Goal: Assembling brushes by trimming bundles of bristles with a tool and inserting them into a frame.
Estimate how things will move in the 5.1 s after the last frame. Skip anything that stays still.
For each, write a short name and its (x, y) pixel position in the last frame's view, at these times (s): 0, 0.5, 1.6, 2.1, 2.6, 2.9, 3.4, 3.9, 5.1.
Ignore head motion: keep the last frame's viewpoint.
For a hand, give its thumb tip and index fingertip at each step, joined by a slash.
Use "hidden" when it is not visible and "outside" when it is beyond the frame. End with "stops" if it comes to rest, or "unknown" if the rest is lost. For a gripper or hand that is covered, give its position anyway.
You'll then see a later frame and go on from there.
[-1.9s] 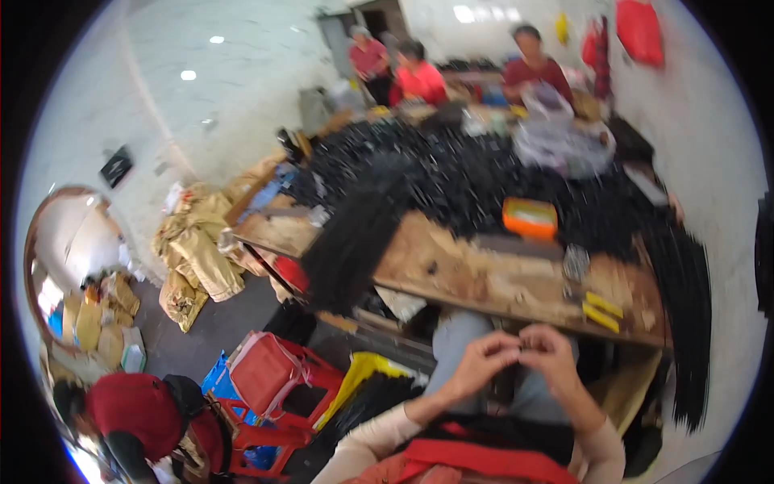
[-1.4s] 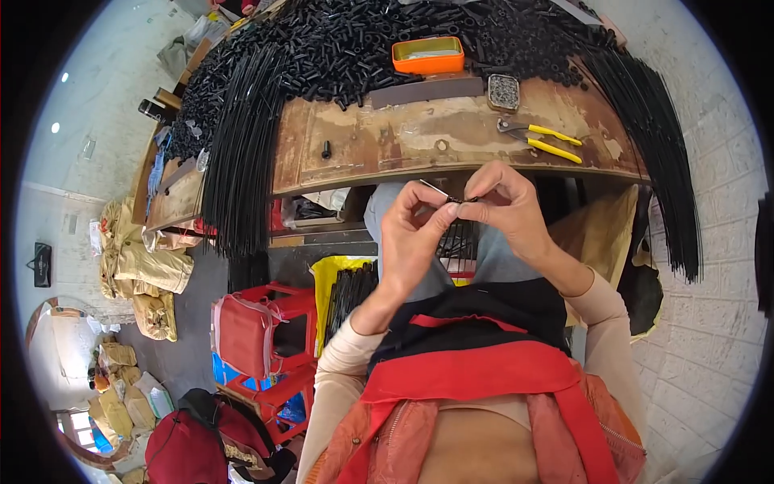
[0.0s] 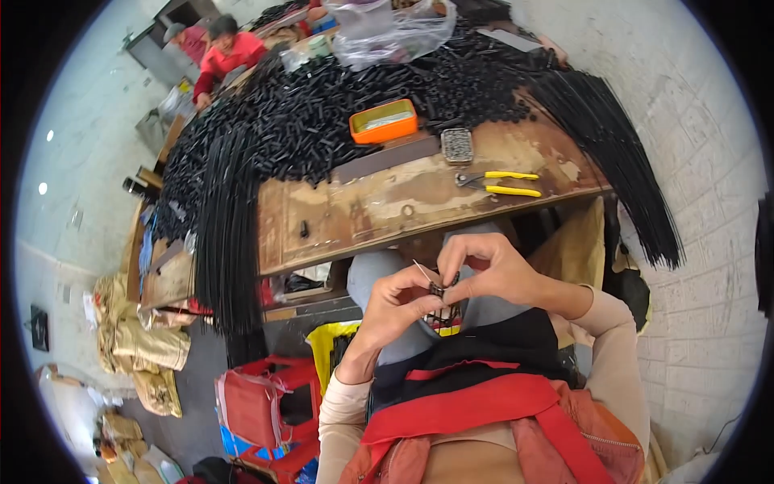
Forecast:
bundle of black rods tied with wire: (443, 309) (442, 254) (454, 284) (456, 297) (464, 291) (471, 288) (473, 287) (467, 292) (501, 258)
black plastic ring cap: hidden hidden (466, 224) (473, 242) (478, 236) (490, 238) (493, 249) (488, 255) (516, 246)
left hand: (439, 303)/(435, 293) (441, 235)/(440, 229) (462, 261)/(465, 231) (467, 267)/(470, 245) (477, 261)/(473, 244) (482, 264)/(480, 248) (479, 264)/(474, 253) (479, 273)/(473, 265) (493, 265)/(490, 248)
right hand: (450, 302)/(449, 284) (486, 135)/(481, 126) (480, 224)/(471, 217) (486, 240)/(481, 234) (489, 254)/(483, 229) (499, 256)/(495, 232) (502, 264)/(498, 244) (500, 271)/(498, 253) (514, 267)/(510, 228)

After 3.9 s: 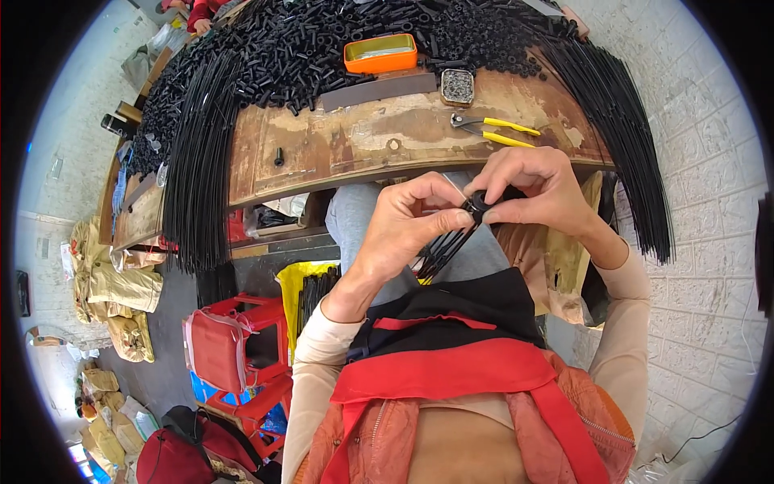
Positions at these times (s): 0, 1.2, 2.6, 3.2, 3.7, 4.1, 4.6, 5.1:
bundle of black rods tied with wire: (451, 240) (495, 207) (405, 214) (391, 219) (386, 225) (380, 223) (383, 229) (393, 231)
black plastic ring cap: (480, 201) (513, 196) (387, 149) (356, 165) (354, 168) (348, 170) (349, 187) (360, 193)
left hand: (466, 221)/(461, 210) (483, 213)/(482, 193) (403, 174)/(384, 134) (385, 172)/(361, 151) (370, 178)/(368, 150) (359, 179)/(352, 151) (367, 195)/(371, 168) (386, 197)/(383, 198)
right hand: (491, 222)/(492, 200) (508, 219)/(510, 174) (411, 223)/(412, 216) (390, 221)/(394, 216) (383, 226)/(386, 220) (377, 227)/(379, 219) (387, 225)/(387, 211) (402, 229)/(398, 217)

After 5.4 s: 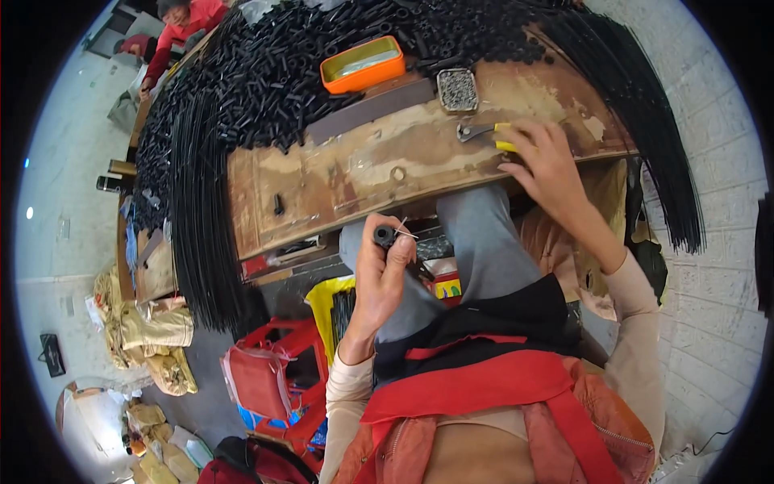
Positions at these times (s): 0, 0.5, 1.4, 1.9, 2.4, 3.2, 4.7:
bundle of black rods tied with wire: (409, 257) (418, 266) (413, 317) (418, 319) (422, 325) (425, 328) (416, 306)
black plastic ring cap: (385, 235) (404, 240) (387, 289) (399, 290) (409, 302) (413, 308) (401, 285)
yellow-handled cutting pliers: (501, 137) (487, 180) (458, 281) (463, 284) (474, 297) (487, 336) (471, 298)
left hand: (407, 236)/(404, 231) (422, 244)/(419, 237) (404, 291)/(405, 276) (427, 299)/(427, 256) (436, 314)/(439, 269) (438, 329)/(451, 290) (424, 297)/(421, 276)
right hand: (512, 166)/(507, 139) (486, 218)/(478, 196) (449, 279)/(448, 262) (486, 260)/(446, 243) (494, 272)/(463, 252) (505, 349)/(486, 311) (486, 306)/(490, 286)

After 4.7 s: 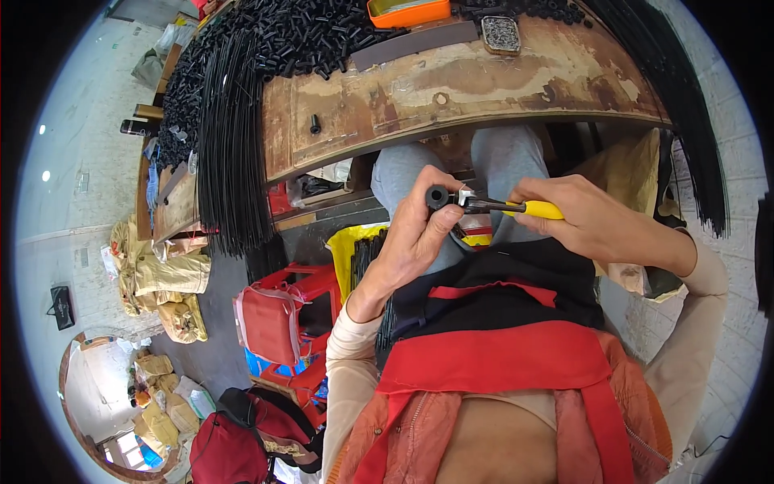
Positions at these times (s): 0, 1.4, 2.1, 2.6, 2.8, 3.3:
bundle of black rods tied with wire: (450, 220) (418, 183) (448, 200) (478, 205) stops
black plastic ring cap: (437, 196) (394, 150) (439, 164) (477, 177) stops
yellow-handled cutting pliers: (510, 207) (512, 26) (542, 65) (562, 141) (553, 141) (548, 157)
left hand: (460, 207)/(457, 192) (373, 154)/(412, 114) (434, 163)/(458, 129) (467, 177)/(502, 147) stops
right hand: (521, 227)/(525, 211) (509, 34)/(510, 26) (514, 86)/(509, 82) (511, 184)/(509, 167) (509, 183)/(506, 167) (503, 185)/(500, 172)

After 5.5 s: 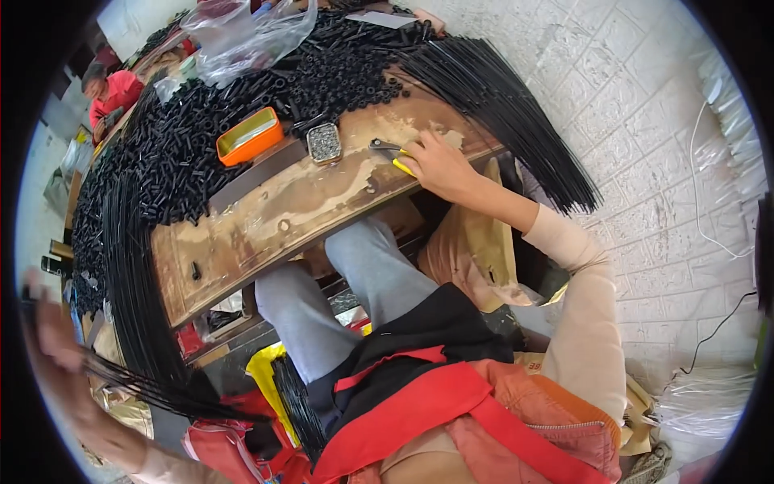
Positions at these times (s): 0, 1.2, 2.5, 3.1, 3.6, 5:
bunch of long thin black rods: hidden (476, 16) (289, 154) (250, 150) (207, 184) (212, 214)
right hand: (409, 165)/(411, 152) (508, 47)/(510, 49) (471, 125)/(474, 121) (449, 34)/(452, 37) (226, 140)/(239, 161) (136, 167)/(148, 171)

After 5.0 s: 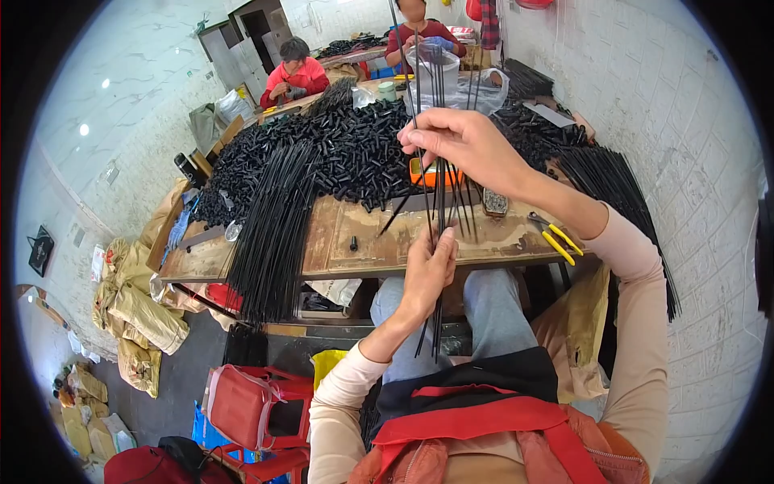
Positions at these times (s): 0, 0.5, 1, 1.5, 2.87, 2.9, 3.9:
bunch of long thin black rods: (435, 200) (447, 199) (461, 216) (455, 215) (442, 228) (442, 228) (427, 217)
left hand: (452, 232)/(457, 230) (453, 228)/(465, 228) (451, 218)/(480, 222) (449, 209)/(470, 210) (430, 231)/(434, 220) (434, 228)/(438, 218) (476, 243)/(477, 219)
right hand: (414, 136)/(409, 145) (496, 78)/(489, 78) (455, 110)/(428, 124) (454, 148)/(429, 162) (441, 269)/(432, 264) (441, 268)/(432, 263) (453, 164)/(452, 163)

